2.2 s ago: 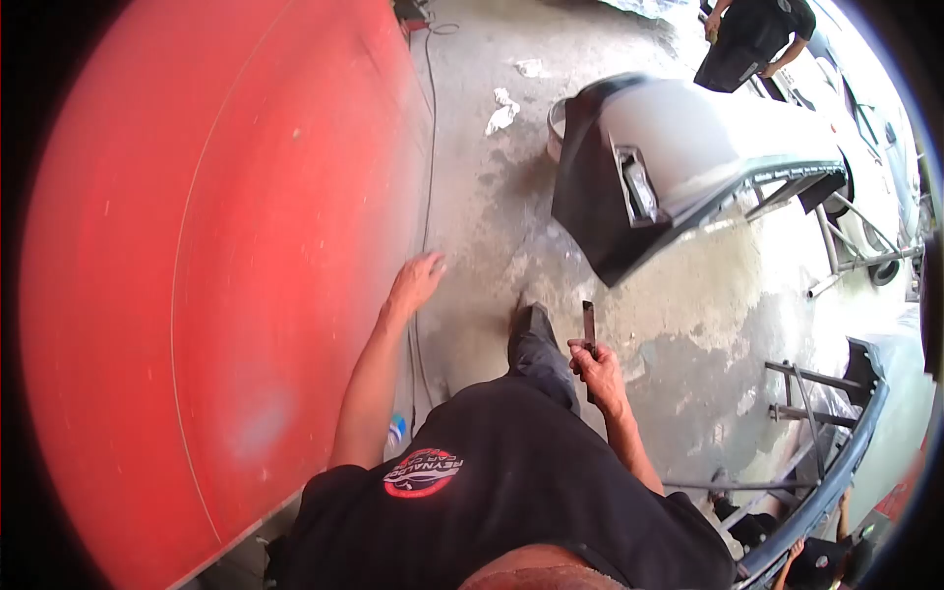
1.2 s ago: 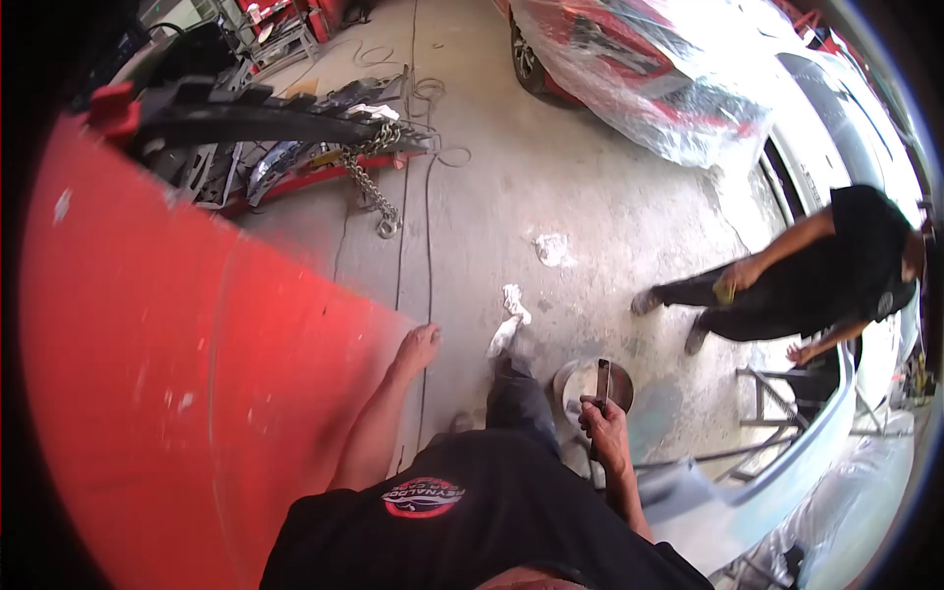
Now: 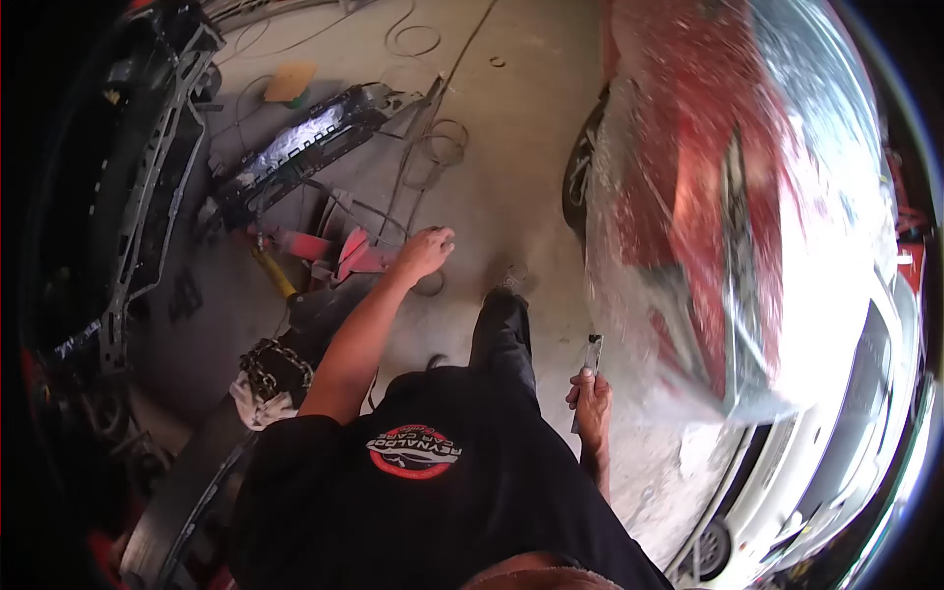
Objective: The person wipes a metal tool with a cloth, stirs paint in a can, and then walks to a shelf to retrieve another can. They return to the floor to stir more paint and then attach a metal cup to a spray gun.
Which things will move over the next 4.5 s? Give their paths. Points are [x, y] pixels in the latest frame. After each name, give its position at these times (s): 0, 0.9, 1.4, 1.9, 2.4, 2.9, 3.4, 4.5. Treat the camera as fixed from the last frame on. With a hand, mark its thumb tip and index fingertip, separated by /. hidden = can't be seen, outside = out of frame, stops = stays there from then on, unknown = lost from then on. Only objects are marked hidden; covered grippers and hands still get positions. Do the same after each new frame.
flat metal stirring blade: [590, 369] [569, 2] outside outside outside outside outside [175, 17]
left hand: [447, 247]/[445, 238] [424, 38]/[420, 39] [403, 27]/[401, 30] [391, 40]/[388, 47] outside [256, 5]/[259, 7] [208, 30]/[207, 33] [144, 69]/[145, 70]
right hand: [588, 367]/[574, 382] [567, 3]/[565, 7] outside outside outside outside outside [174, 17]/[177, 16]

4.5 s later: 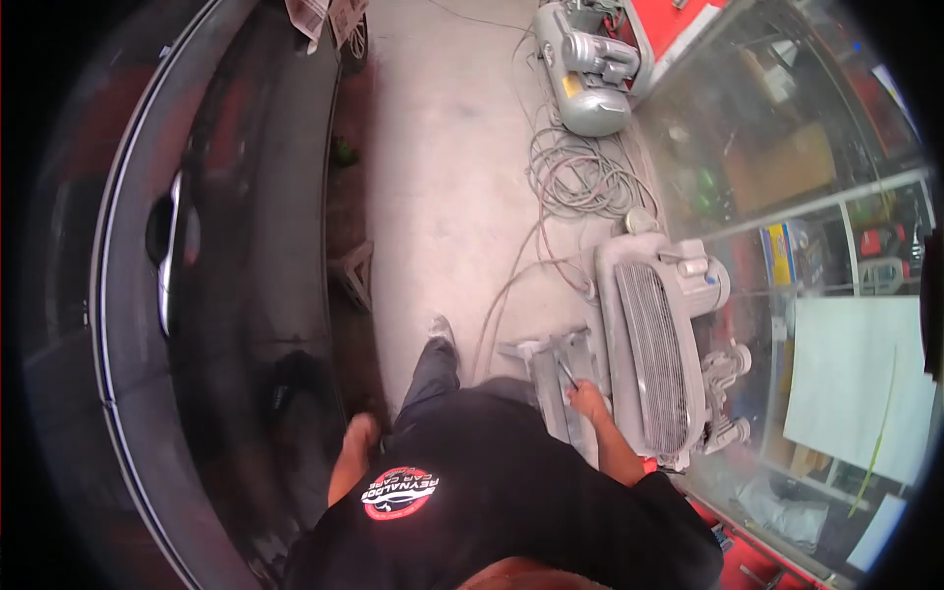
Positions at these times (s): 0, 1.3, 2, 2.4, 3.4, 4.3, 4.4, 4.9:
flat metal stirring blade: [571, 381] [557, 95] [554, 23] [528, 9] outside outside stops
left hand: [375, 424]/[374, 424] [390, 47]/[385, 47] outside outside outside stops
right hand: [568, 388]/[574, 386] [552, 94]/[554, 100] [549, 20]/[547, 24] [520, 5]/[517, 9] outside outside stops

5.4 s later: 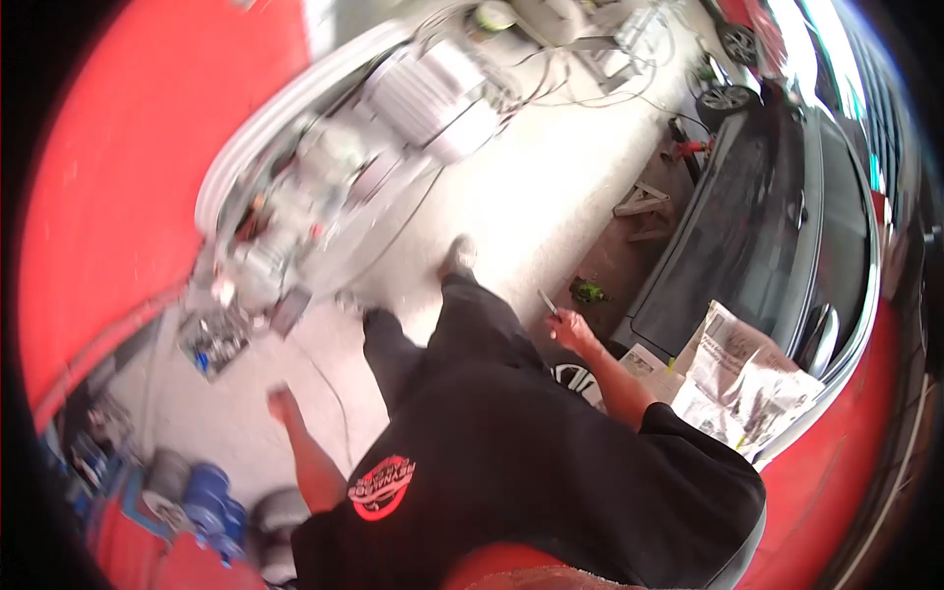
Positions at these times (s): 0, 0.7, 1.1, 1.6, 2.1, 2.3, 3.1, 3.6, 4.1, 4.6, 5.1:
flat metal stirring blade: [552, 308] [639, 249] [662, 250] [695, 187] [752, 111] [754, 107] [763, 74] [747, 71] [752, 58] [749, 45] [751, 47]
left hand: [283, 384]/[281, 391] [563, 150]/[562, 150] [549, 121]/[538, 117] [699, 70]/[693, 66] [675, 62]/[669, 60] [682, 44]/[676, 43] [702, 31]/[695, 28] [737, 3]/[734, 1] [723, 8]/[720, 7] outside [766, 24]/[766, 25]
right hand: [549, 321]/[549, 323] [638, 255]/[633, 258] [662, 251]/[656, 257] [695, 182]/[691, 190] [753, 110]/[750, 113] [753, 105]/[749, 105] [763, 73]/[762, 74] [747, 70]/[747, 72] [753, 58]/[751, 60] [749, 44]/[749, 45] [752, 46]/[751, 47]

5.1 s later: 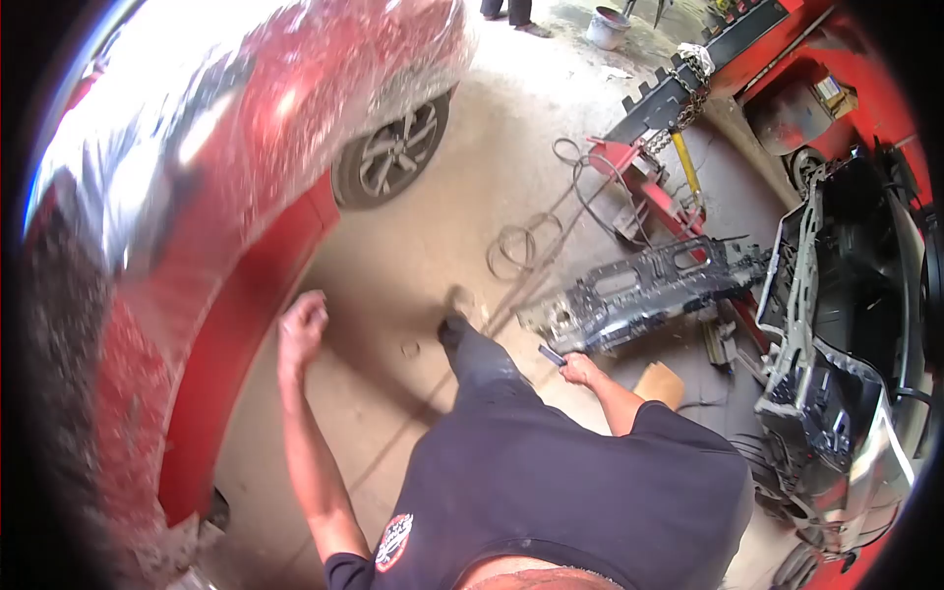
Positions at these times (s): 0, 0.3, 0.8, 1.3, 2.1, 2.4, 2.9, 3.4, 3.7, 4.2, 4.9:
flat metal stirring blade: [555, 357] [544, 231] [560, 220] [577, 119] [641, 46] [670, 35] [705, 24] [722, 31] [729, 34] [747, 21] [754, 29]
left hand: [319, 313]/[319, 303] [361, 253]/[369, 252] [461, 55]/[449, 63] [538, 3]/[540, 8] [527, 12]/[523, 16] outside outside outside/[699, 1] [716, 7]/[714, 7] [690, 15]/[688, 16] [721, 4]/[720, 5]
right hand: [561, 369]/[565, 371] [546, 238]/[550, 250] [553, 221]/[553, 234] [571, 119]/[572, 128] [638, 43]/[641, 49] [638, 50]/[640, 56] [703, 22]/[703, 24] [719, 29]/[718, 31] [727, 32]/[727, 33] [746, 20]/[745, 22] [753, 28]/[753, 29]

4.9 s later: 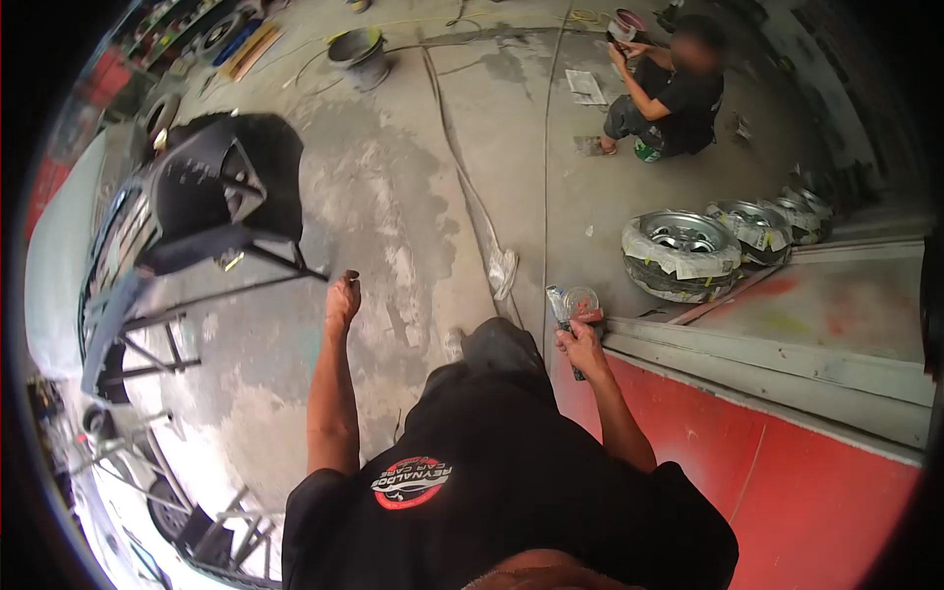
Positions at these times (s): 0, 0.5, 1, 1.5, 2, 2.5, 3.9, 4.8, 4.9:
flat metal stirring blade: [563, 320] [536, 136] [514, 49] outside outside outside outside outside outside
left hand: [356, 284]/[356, 278] [365, 287]/[364, 291] [349, 128]/[346, 131] [408, 5]/[406, 5] [389, 23]/[389, 26] outside outside outside outside
right hand: [560, 333]/[558, 331] [541, 145]/[543, 149] [513, 52]/[516, 58] outside/[526, 2] outside outside outside outside outside

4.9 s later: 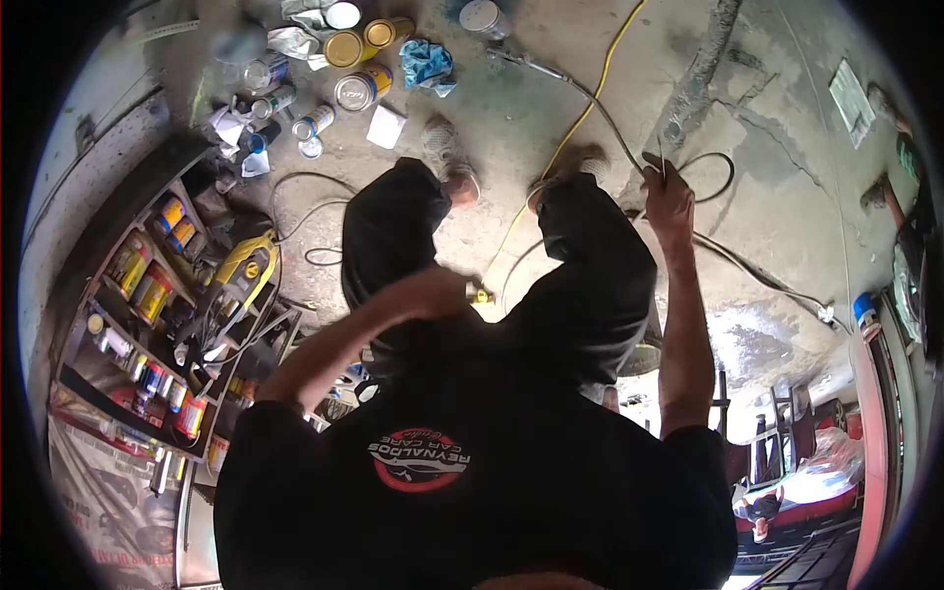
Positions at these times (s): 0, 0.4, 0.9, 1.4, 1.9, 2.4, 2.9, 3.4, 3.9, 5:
flat metal stirring blade: [662, 165] [626, 86] [595, 77] [595, 91] [594, 102] [595, 103] [603, 99] [603, 108] stops
dark rubber air hose: [617, 133] [617, 133] [612, 135] [644, 134] [653, 158] [695, 163] [650, 145] stops
left hand: [469, 295]/[480, 288] [521, 69]/[532, 54] [519, 72]/[521, 63] [523, 79]/[523, 60] [516, 91]/[514, 67] [509, 78]/[501, 59] [511, 86]/[509, 66] [507, 86]/[508, 67] stops
right hand: [647, 170]/[645, 164] [616, 91]/[619, 83] [587, 92]/[598, 82] [585, 102]/[590, 96] [582, 111]/[591, 103] [589, 105]/[588, 89] [583, 103]/[585, 107] [585, 108]/[580, 109] [582, 111]/[583, 108] [577, 105]/[588, 102]

